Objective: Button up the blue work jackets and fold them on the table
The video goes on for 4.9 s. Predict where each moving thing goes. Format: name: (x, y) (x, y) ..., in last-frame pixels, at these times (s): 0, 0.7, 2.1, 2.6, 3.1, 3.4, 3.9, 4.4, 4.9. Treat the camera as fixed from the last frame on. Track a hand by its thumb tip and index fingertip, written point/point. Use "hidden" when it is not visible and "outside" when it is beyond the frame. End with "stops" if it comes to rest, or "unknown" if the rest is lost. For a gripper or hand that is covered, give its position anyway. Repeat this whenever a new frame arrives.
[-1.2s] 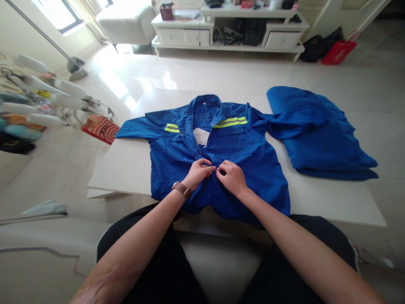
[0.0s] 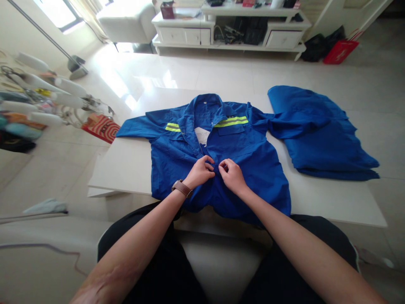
blue work jacket with reflective stripes: (216, 155) (216, 156) (213, 165) stops
left hand: (213, 175)/(214, 165) (212, 171)/(209, 166) (205, 168)/(207, 169) (205, 164)/(205, 167) (209, 167)/(210, 168) (210, 166)/(211, 168) (214, 162)/(210, 167) (214, 164)/(210, 166) (215, 163)/(211, 163)
right hand: (221, 166)/(220, 169) (225, 166)/(221, 161) (212, 180)/(211, 179) (214, 174)/(213, 177) (215, 172)/(216, 166) (213, 174)/(212, 167) (217, 170)/(214, 166) (216, 171)/(214, 167) (217, 175)/(213, 168)

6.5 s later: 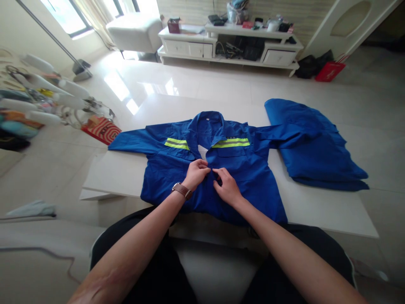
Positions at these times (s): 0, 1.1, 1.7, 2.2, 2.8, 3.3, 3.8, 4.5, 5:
blue work jacket with reflective stripes: (211, 170) (209, 174) (211, 176) stops
left hand: (211, 169)/(208, 165) (197, 163)/(197, 160) (209, 171)/(208, 171) (212, 176)/(208, 178) (210, 170)/(209, 172) (209, 170)/(210, 172) (208, 170)/(211, 172) (210, 168)/(210, 171) (210, 167)/(211, 169)
right hand: (215, 180)/(210, 170) (216, 184)/(216, 185) (216, 183)/(211, 172) (216, 183)/(212, 173) (223, 172)/(218, 168) (218, 173)/(213, 169) (217, 176)/(212, 169) (214, 181)/(211, 169) (213, 183)/(209, 171)

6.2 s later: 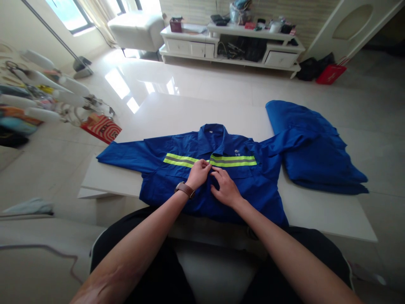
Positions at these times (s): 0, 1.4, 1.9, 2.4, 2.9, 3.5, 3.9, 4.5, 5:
left hand: (212, 165)/(210, 167) (208, 171)/(208, 176) (208, 170)/(208, 177) (208, 170)/(209, 176) (208, 169)/(208, 174) (208, 170)/(207, 173) (208, 173)/(208, 173) stops

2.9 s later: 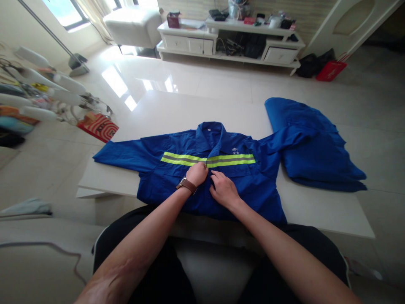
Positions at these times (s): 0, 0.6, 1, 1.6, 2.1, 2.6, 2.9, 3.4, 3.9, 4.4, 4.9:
right hand: (213, 184)/(209, 177) (213, 184)/(209, 177) (213, 183)/(209, 176) (213, 184)/(210, 174) (213, 184)/(210, 176) (213, 184)/(209, 176) (213, 183)/(209, 176) (213, 178)/(212, 168) (214, 178)/(211, 172) (215, 179)/(212, 172) (217, 172)/(217, 175)

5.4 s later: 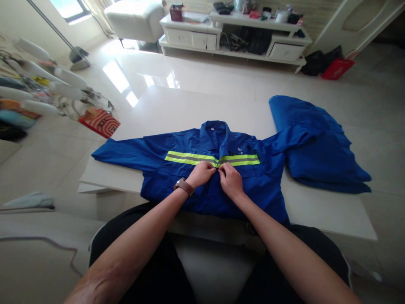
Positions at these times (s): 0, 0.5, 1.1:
left hand: (215, 169)/(214, 176) (212, 168)/(211, 173) (216, 164)/(213, 168)

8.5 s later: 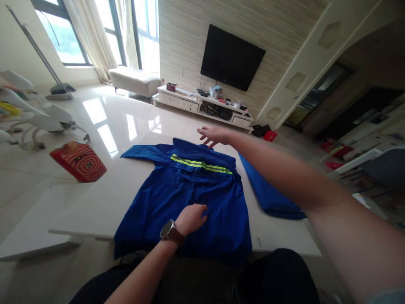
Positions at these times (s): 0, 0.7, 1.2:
left hand: (206, 217)/(208, 214) (194, 217)/(197, 210) (201, 234)/(202, 224)

